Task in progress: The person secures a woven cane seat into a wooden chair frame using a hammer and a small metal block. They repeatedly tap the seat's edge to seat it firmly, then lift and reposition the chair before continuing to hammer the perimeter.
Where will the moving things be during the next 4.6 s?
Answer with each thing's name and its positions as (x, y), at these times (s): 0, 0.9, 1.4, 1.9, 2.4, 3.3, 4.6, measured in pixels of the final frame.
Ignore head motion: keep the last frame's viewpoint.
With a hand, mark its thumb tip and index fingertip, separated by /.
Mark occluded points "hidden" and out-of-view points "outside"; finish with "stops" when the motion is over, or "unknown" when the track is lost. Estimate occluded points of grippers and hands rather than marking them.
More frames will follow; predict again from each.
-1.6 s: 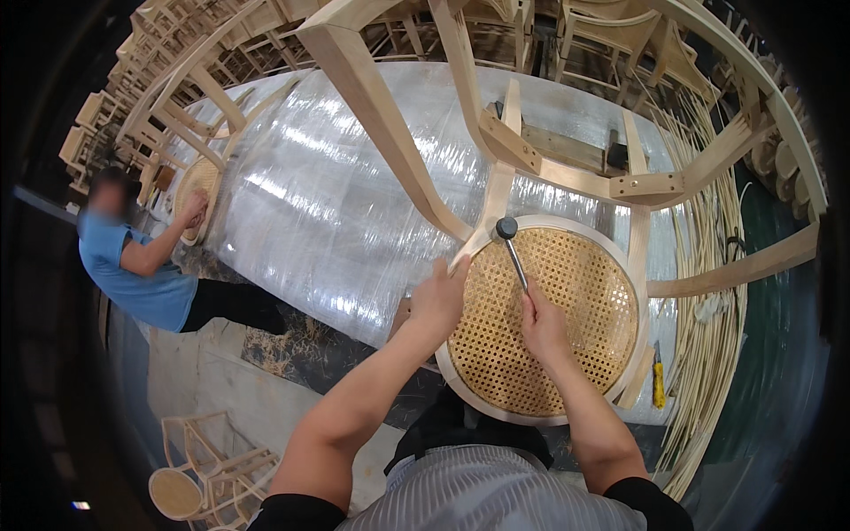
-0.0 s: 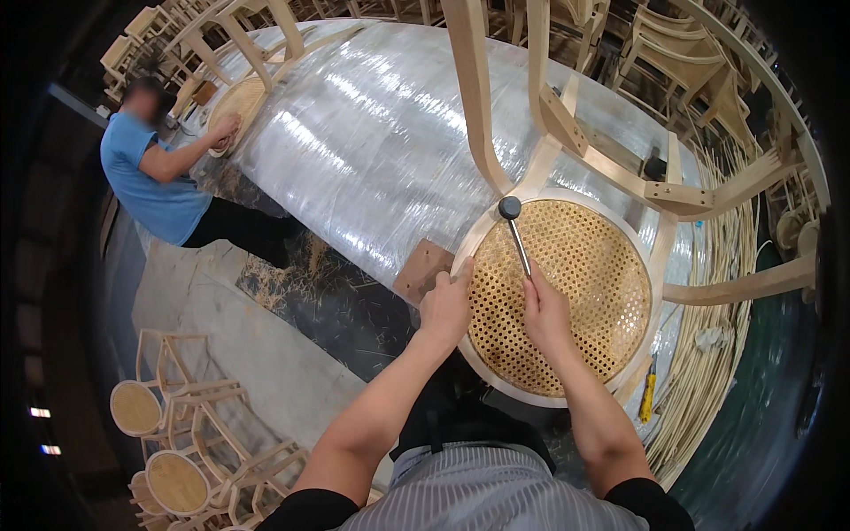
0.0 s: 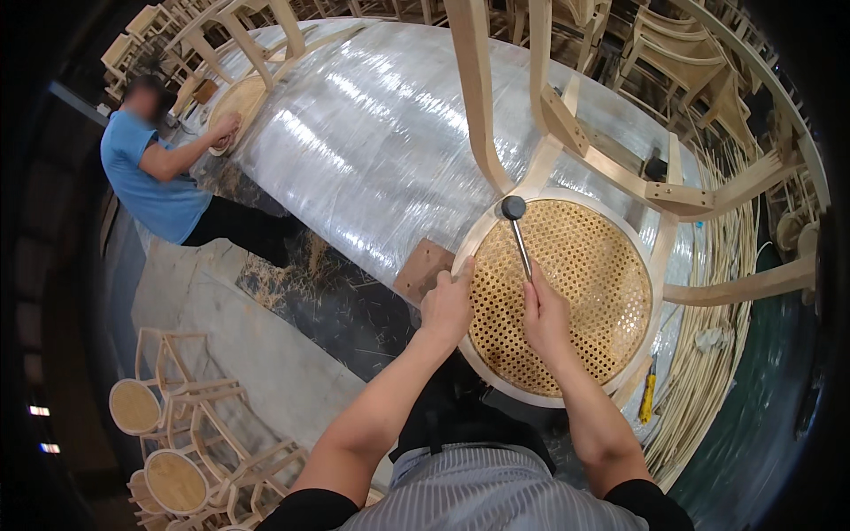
black-headed mallet with metal handle: (519, 238) (506, 261) (499, 265) (504, 269) (502, 280) (483, 283) (440, 439)
long thin rattan spline strip: (470, 260) (472, 267) (464, 291) (466, 296) (468, 304) (392, 395) (553, 380)
left hand: (458, 297)/(470, 259) (464, 303)/(473, 264) (467, 322)/(465, 282) (470, 326)/(466, 288) (474, 337)/(466, 296) (446, 368)/(447, 346) (491, 348)/(495, 346)
right hand: (525, 284)/(528, 258) (520, 306)/(522, 279) (524, 308)/(520, 279) (532, 301)/(525, 279) (532, 306)/(520, 281) (519, 308)/(507, 289) (412, 456)/(426, 450)

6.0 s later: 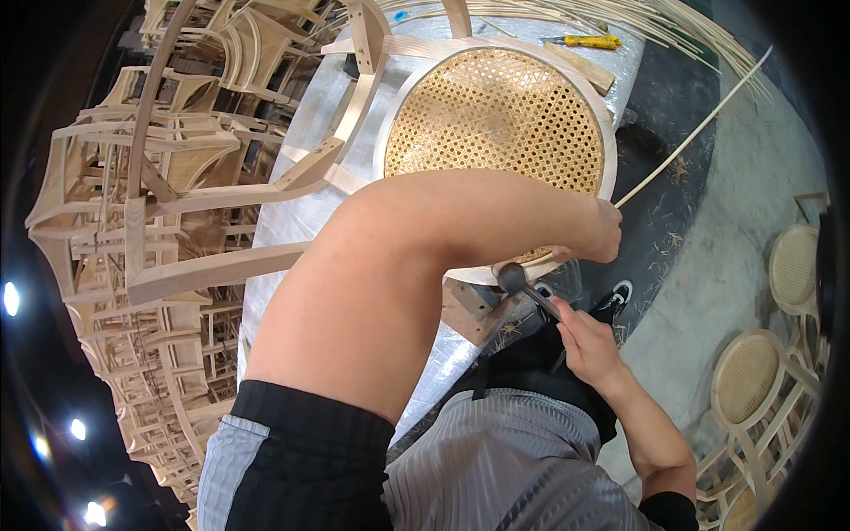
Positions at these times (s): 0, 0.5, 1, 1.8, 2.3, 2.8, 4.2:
black-headed mallet with metal handle: (534, 295) (542, 292) (536, 290) (555, 285) (577, 284) (591, 279) (615, 237)
long thin rattan spline strip: (628, 196) (624, 196) (622, 193) (623, 146) (612, 140) (602, 123) (572, 61)
left hand: (557, 249)/(574, 244) (555, 252)/(573, 245) (569, 246)/(583, 243) (587, 218)/(603, 205) (587, 216)/(605, 198) (593, 194)/(606, 184) (596, 131)/(605, 122)
right hand: (560, 323)/(556, 293) (564, 330)/(564, 299) (559, 332)/(561, 304) (570, 326)/(575, 299) (590, 320)/(597, 291) (598, 311)/(604, 283) (621, 281)/(631, 253)

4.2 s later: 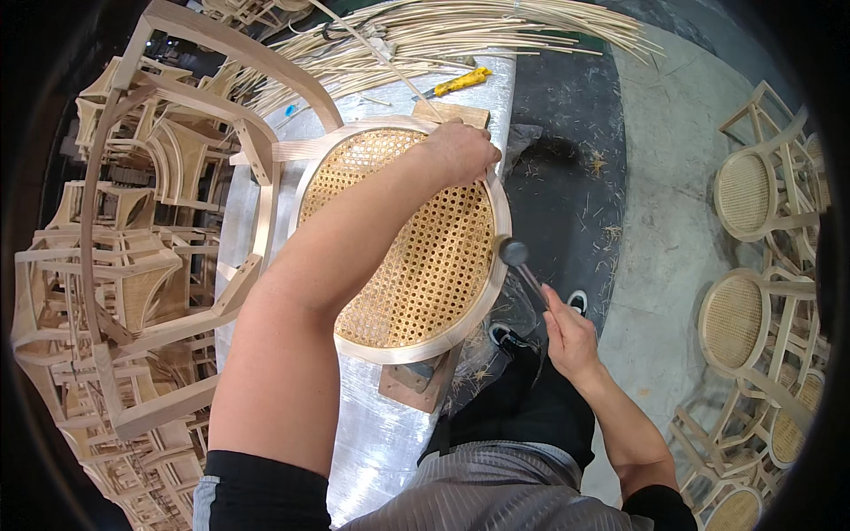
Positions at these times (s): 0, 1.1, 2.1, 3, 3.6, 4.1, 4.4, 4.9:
black-headed mallet with metal handle: (527, 275) (520, 243) (509, 198) (488, 160) (466, 145) (441, 135) (428, 128) (413, 125)
long thin rattan spline strip: (438, 115) (413, 91) (385, 125) (337, 124) (308, 129) (292, 135) (286, 154) (285, 192)
left hand: (480, 178)/(488, 164) (464, 133)/(455, 131) (455, 151)/(436, 132) (404, 127)/(386, 121) (372, 127)/(365, 128) (349, 135)/(347, 131) (335, 144)/(334, 145) (320, 183)/(327, 151)
right hand: (547, 313)/(547, 285) (542, 280)/(539, 255) (538, 235)/(532, 206) (517, 197)/(509, 170) (495, 177)/(485, 150) (482, 161)/(471, 140) (466, 151)/(450, 130) (450, 128)/(428, 113)

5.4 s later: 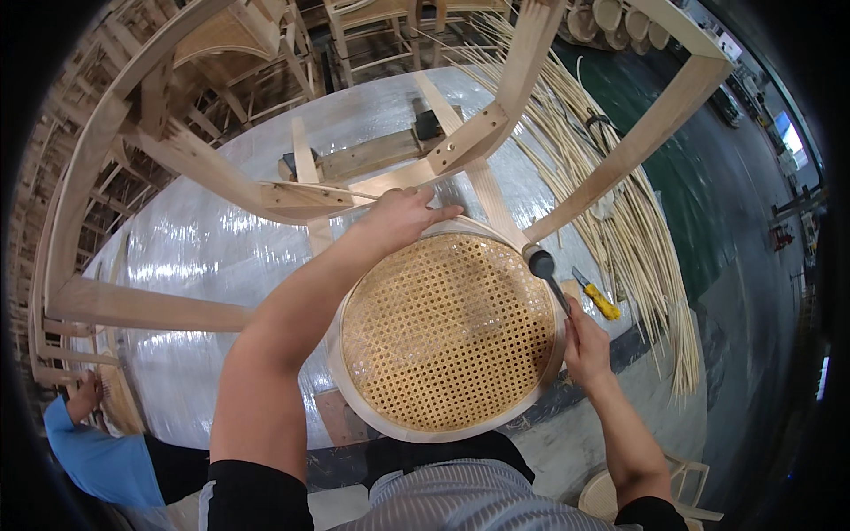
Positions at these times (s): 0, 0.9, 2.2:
black-headed mallet with metal handle: (554, 285) (541, 267) (508, 243)
long thin rattan spline strip: (379, 198) (378, 234) (391, 230)
left hand: (422, 218)/(463, 211) (427, 241)/(458, 223) (372, 236)/(399, 226)
right hand: (568, 320)/(566, 294) (562, 301)/(558, 275) (538, 275)/(531, 253)

